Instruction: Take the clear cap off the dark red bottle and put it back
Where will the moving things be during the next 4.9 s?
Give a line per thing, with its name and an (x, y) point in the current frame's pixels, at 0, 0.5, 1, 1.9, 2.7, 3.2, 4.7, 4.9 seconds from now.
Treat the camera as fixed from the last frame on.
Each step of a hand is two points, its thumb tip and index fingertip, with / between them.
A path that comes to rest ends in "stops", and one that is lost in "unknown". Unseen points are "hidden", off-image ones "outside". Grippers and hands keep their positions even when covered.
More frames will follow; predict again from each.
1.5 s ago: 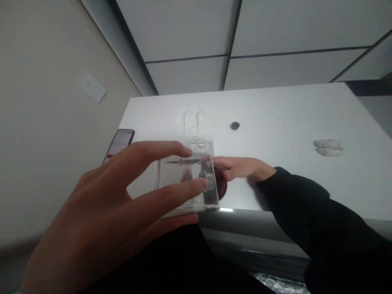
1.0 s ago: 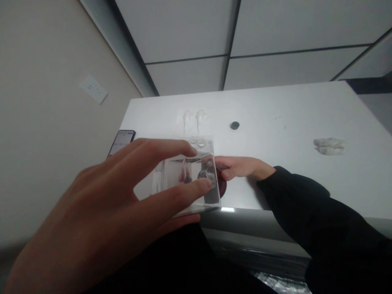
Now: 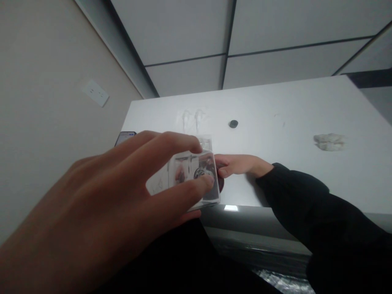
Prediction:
clear square glass bottle: (192, 177) (200, 175) (207, 173) (224, 176) (229, 176) hidden (175, 153) (175, 153)
dark red round bottle: (219, 177) (221, 178) hidden hidden hidden (212, 179) (213, 184) (221, 187)
left hand: (169, 196)/(203, 181) (180, 210)/(210, 187) (201, 206)/(213, 170) (206, 210)/(227, 154) (228, 207)/(241, 170) unknown
right hand: (219, 176)/(187, 171) (218, 177)/(185, 169) (217, 177)/(186, 172) (210, 182)/(216, 175) (207, 179)/(220, 171) (213, 178)/(185, 171) (227, 181)/(193, 180) (236, 182)/(199, 184)

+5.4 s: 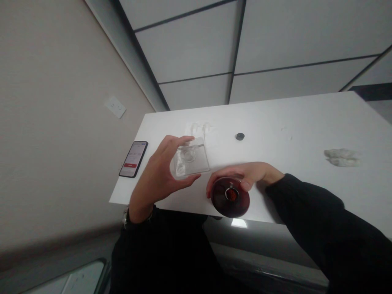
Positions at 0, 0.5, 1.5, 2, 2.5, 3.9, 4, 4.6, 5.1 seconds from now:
clear square glass bottle: (192, 159) (166, 161) (186, 172) (187, 172) (184, 170) (185, 171) (185, 171) (186, 170) (189, 170)
dark red round bottle: (230, 196) (220, 179) stops
left hand: (197, 172)/(196, 141) (181, 176)/(160, 142) (195, 194)/(186, 155) (198, 192)/(197, 158) (197, 191)/(200, 161) (198, 190)/(201, 165) (197, 190)/(201, 166) (200, 189)/(204, 167) (203, 189)/(210, 169)
right hand: (245, 191)/(208, 192) (234, 177)/(203, 175) (230, 173)/(201, 170) stops

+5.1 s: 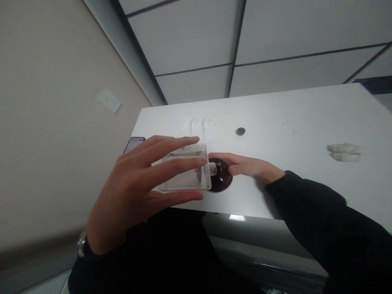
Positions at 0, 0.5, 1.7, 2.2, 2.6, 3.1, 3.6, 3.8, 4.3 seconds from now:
clear square glass bottle: (186, 168) (189, 169) (197, 166) (197, 166) (199, 166) (203, 166) (209, 165) (212, 164) (220, 164)
left hand: (202, 188)/(209, 166) (203, 188)/(214, 166) (208, 184)/(224, 165) (203, 178)/(219, 162) (207, 180)/(221, 162) (210, 180)/(224, 161) (215, 179)/(226, 161) (216, 180)/(228, 163) (229, 183)/(231, 165)
right hand: (229, 172)/(198, 164) (228, 172)/(197, 165) (227, 172)/(198, 165) (223, 174)/(198, 165) (222, 173)/(197, 165) (223, 173)/(197, 165) (220, 172)/(196, 164) stops

